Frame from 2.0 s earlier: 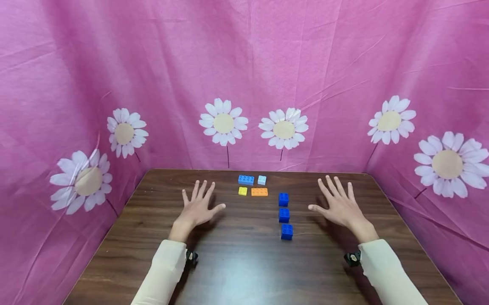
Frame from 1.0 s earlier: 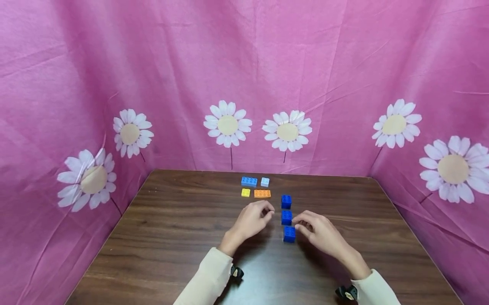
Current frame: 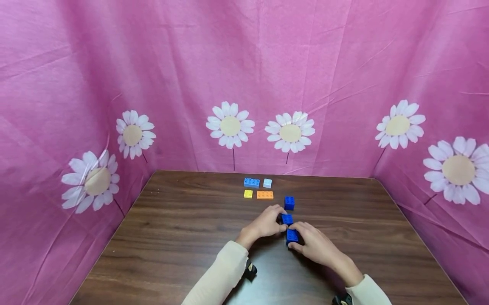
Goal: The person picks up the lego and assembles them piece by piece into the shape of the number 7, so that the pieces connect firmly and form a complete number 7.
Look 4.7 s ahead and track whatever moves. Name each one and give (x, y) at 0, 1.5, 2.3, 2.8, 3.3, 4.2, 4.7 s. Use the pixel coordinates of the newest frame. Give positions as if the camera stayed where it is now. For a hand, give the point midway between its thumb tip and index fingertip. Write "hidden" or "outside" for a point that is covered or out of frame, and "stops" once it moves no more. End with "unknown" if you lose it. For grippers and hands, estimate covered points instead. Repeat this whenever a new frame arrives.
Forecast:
dark blue square brick: (293, 237) (280, 220) (271, 220) stops
dark blue square brick: (287, 220) (271, 226) (271, 230) stops
left hand: (293, 224) (279, 228) (276, 230) (275, 230) (275, 230) (276, 230) (277, 221)
right hand: (295, 240) (282, 223) (273, 223) (272, 222) (273, 222) (273, 224) (283, 217)

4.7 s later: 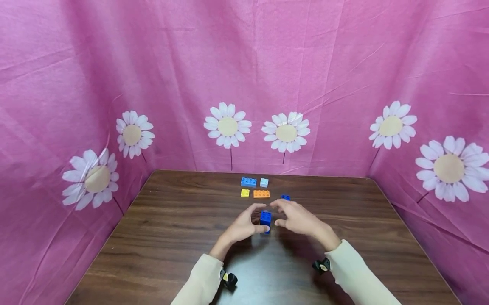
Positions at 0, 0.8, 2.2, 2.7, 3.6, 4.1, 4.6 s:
dark blue square brick: (286, 198) (285, 202) (278, 198) (273, 199) (268, 203) stops
right hand: (278, 214) (288, 202) (280, 198) (275, 201) (270, 206) stops

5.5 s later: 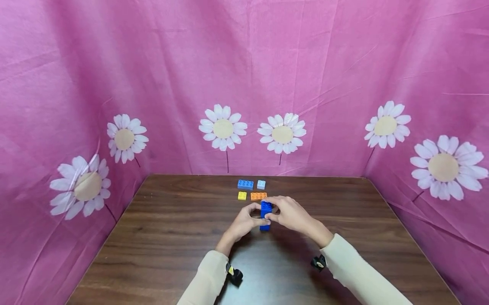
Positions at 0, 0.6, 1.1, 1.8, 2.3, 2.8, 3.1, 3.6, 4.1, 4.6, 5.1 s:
dark blue square brick: (266, 217) (272, 217) (278, 215) stops
dark blue square brick: (265, 226) (272, 226) (277, 223) stops
dark blue square brick: (266, 207) (273, 208) (280, 205) stops
flat orange lego plate: (258, 196) (258, 196) (258, 196) (261, 196) (263, 201) (263, 202) (263, 203) (260, 193) (267, 191) (276, 199) (276, 202)
left hand: (274, 219) (268, 213) (260, 197) (266, 195) (268, 204) (269, 204) (269, 207) (269, 198) (277, 195) (287, 204) (287, 207)
right hand: (269, 212) (276, 213) (283, 209) stops

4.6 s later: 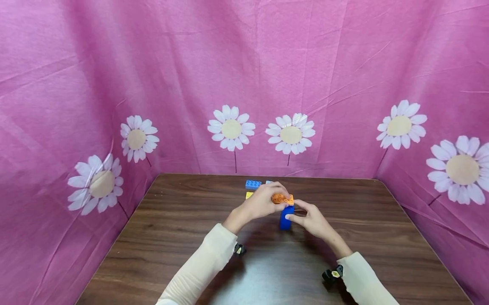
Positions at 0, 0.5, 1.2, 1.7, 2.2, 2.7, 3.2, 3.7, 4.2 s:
left hand: (294, 205) (295, 208) (295, 209) (295, 209) (295, 209) (295, 209) (295, 208) (290, 205) (278, 210)

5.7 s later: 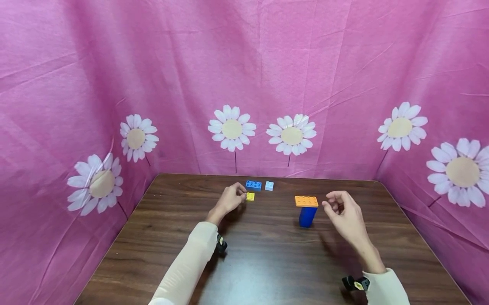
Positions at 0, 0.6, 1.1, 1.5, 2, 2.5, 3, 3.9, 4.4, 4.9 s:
small yellow lego piece: (251, 197) (251, 197) (250, 198) (252, 206) (254, 208) (256, 204) (260, 202) stops
long light blue brick: (254, 186) (254, 185) (251, 188) (249, 191) (248, 193) (254, 192) (259, 192) (261, 195) (266, 196) (267, 198)
left hand: (250, 195) (257, 186) (254, 190) (252, 194) (252, 195) (257, 193) (260, 191) (267, 199) stops
right hand: (331, 202) (274, 216) (257, 205) (256, 210) (258, 213) (261, 205) (263, 201) (269, 202) stops

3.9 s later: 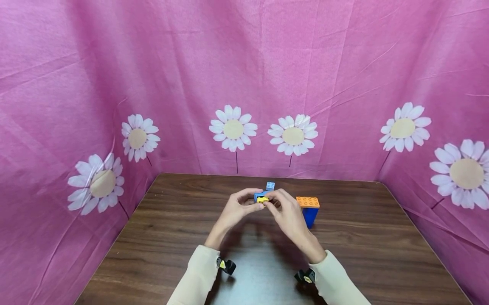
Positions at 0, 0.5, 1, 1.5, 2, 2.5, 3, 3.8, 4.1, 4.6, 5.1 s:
long light blue brick: (261, 196) (266, 196) (267, 198) (268, 199) (269, 199) (271, 196) (270, 197) (288, 192) (298, 197) stops
left hand: (268, 200) (267, 198) (267, 200) (268, 200) (269, 201) (270, 198) (278, 197) (301, 194) (311, 199) (315, 195) (315, 196)
right hand: (269, 202) (272, 200) (270, 201) (270, 201) (271, 200) (273, 198) (278, 200) (315, 204) stops

